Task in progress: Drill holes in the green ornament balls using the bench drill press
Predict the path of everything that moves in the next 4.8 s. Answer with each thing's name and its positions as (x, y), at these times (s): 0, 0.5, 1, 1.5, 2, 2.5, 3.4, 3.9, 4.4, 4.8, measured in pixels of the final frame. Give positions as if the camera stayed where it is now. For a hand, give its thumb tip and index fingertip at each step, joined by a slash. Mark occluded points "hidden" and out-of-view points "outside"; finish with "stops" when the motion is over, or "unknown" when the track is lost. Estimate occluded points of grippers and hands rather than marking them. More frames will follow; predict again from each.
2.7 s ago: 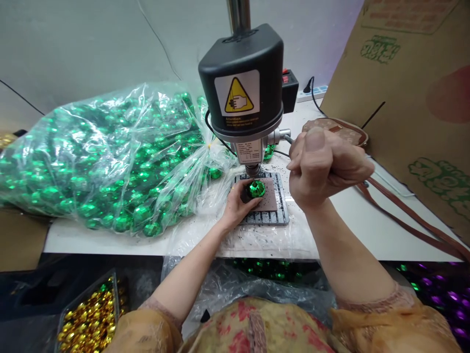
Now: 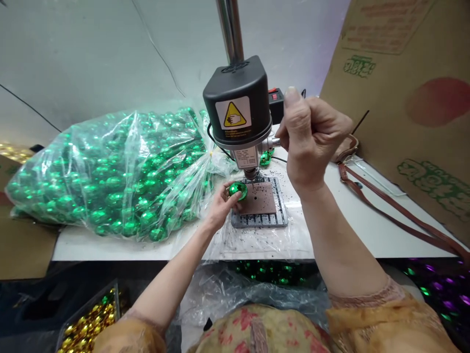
green ornament ball: (237, 190) (251, 189) (257, 192) (255, 192) (254, 192) (253, 193) hidden hidden hidden hidden
left hand: (241, 192)/(237, 183) (253, 193)/(246, 183) (260, 201)/(252, 185) (260, 201)/(252, 185) (260, 201)/(253, 186) (260, 201)/(252, 186) (237, 207)/(241, 202) (234, 169)/(228, 162) unknown
right hand: (286, 91)/(280, 139) (290, 91)/(282, 138) (289, 94)/(282, 140) (291, 132)/(287, 169) (287, 149)/(292, 178) (284, 165)/(291, 188) (284, 80)/(281, 130) (286, 85)/(279, 133) (289, 89)/(281, 138) (288, 91)/(281, 138)

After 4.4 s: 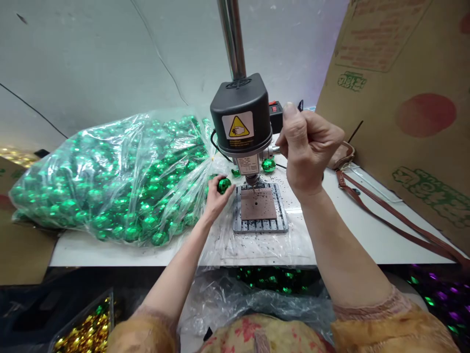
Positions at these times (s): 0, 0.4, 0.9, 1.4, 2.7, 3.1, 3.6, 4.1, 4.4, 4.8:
green ornament ball: hidden (244, 201) (249, 198) (257, 200) (257, 198) (257, 199) (257, 198) (279, 291) hidden hidden
right hand: (287, 105)/(281, 147) (287, 107)/(281, 147) (286, 109)/(281, 150) (287, 108)/(281, 150) (290, 151)/(293, 180) (286, 163)/(293, 187) (285, 155)/(287, 182) (284, 107)/(282, 149) (286, 110)/(283, 151) (288, 111)/(282, 152)

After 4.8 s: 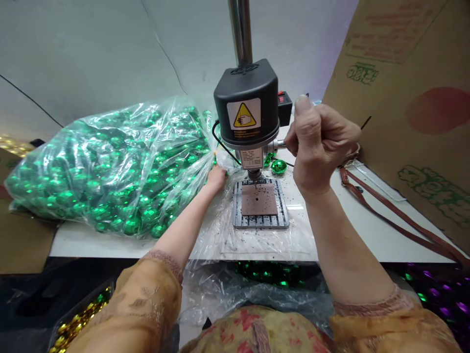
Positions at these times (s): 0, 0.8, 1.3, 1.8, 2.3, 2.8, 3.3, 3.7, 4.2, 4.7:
green ornament ball: hidden (246, 189) (257, 193) (258, 194) (258, 194) (258, 194) (258, 194) (268, 258) hidden hidden
left hand: (230, 175)/(229, 169) (251, 191)/(244, 183) (261, 202)/(253, 186) (261, 203)/(254, 186) (262, 203)/(254, 186) (262, 203)/(255, 187) (262, 202)/(254, 187) (276, 271)/(270, 245) (226, 181)/(229, 180) (228, 177)/(230, 172)
right hand: (301, 98)/(290, 145) (301, 104)/(291, 148) (299, 105)/(289, 149) (302, 127)/(294, 165) (299, 142)/(297, 174) (295, 156)/(295, 182) (293, 131)/(290, 167) (298, 98)/(293, 143) (303, 103)/(292, 149) (300, 108)/(291, 152)

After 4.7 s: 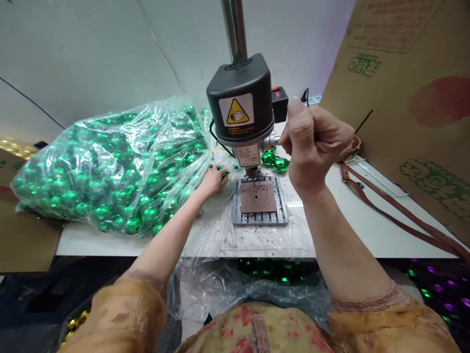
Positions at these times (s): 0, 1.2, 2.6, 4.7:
green ornament ball: (222, 174) (252, 191) (257, 190) hidden
left hand: (228, 175)/(229, 170) (258, 197)/(254, 181) (264, 196)/(254, 185) (317, 188)/(315, 179)
right hand: (292, 102)/(285, 147) (293, 108)/(285, 149) (292, 139)/(294, 173) (294, 89)/(286, 137)

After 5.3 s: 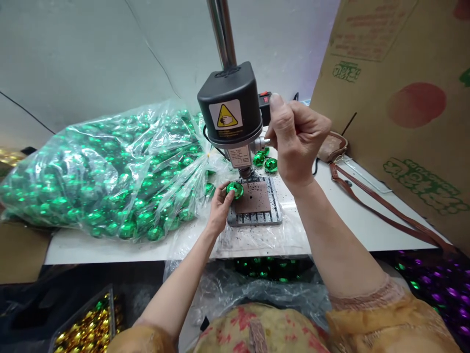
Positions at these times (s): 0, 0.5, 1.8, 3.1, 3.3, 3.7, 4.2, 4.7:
green ornament ball: (234, 190) (245, 189) (251, 192) (251, 192) (246, 195) hidden hidden hidden
green ornament ball: (209, 189) (209, 189) (209, 189) (209, 189) (209, 189) (209, 189) (203, 184) (229, 187)
left hand: (234, 189)/(230, 182) (249, 192)/(242, 181) (257, 197)/(248, 185) (256, 197)/(248, 185) (253, 201)/(243, 191) (266, 270)/(262, 247) (207, 190)/(213, 188) (232, 190)/(227, 179)
right hand: (275, 95)/(269, 140) (274, 99)/(269, 141) (276, 133)/(276, 166) (276, 145)/(276, 175) (272, 97)/(270, 144) (275, 97)/(272, 144) (274, 103)/(271, 147) (277, 108)/(271, 149)

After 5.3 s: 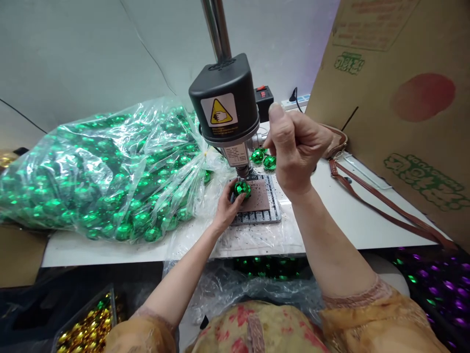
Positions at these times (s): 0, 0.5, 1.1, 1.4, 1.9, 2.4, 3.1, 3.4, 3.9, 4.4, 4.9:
green ornament ball: (207, 176) (207, 176) (207, 176) (207, 176) (207, 176) (207, 176) (207, 176) (202, 173) (227, 193) (241, 194) (244, 191)
left hand: (245, 193)/(238, 178) (254, 198)/(244, 181) (256, 198)/(246, 183) (256, 198)/(246, 184) (257, 198)/(247, 184) (255, 198)/(244, 185) (218, 192)/(226, 187) (210, 180)/(214, 176) (235, 198)/(229, 181) (247, 199)/(243, 182) (251, 197)/(244, 182)
right hand: (274, 109)/(269, 149) (274, 110)/(270, 151) (273, 133)/(275, 167) (273, 147)/(277, 175) (272, 156)/(278, 180) (268, 98)/(267, 145) (271, 97)/(270, 145) (271, 100)/(270, 146) (272, 101)/(268, 146) (272, 104)/(269, 146) (273, 106)/(268, 148)

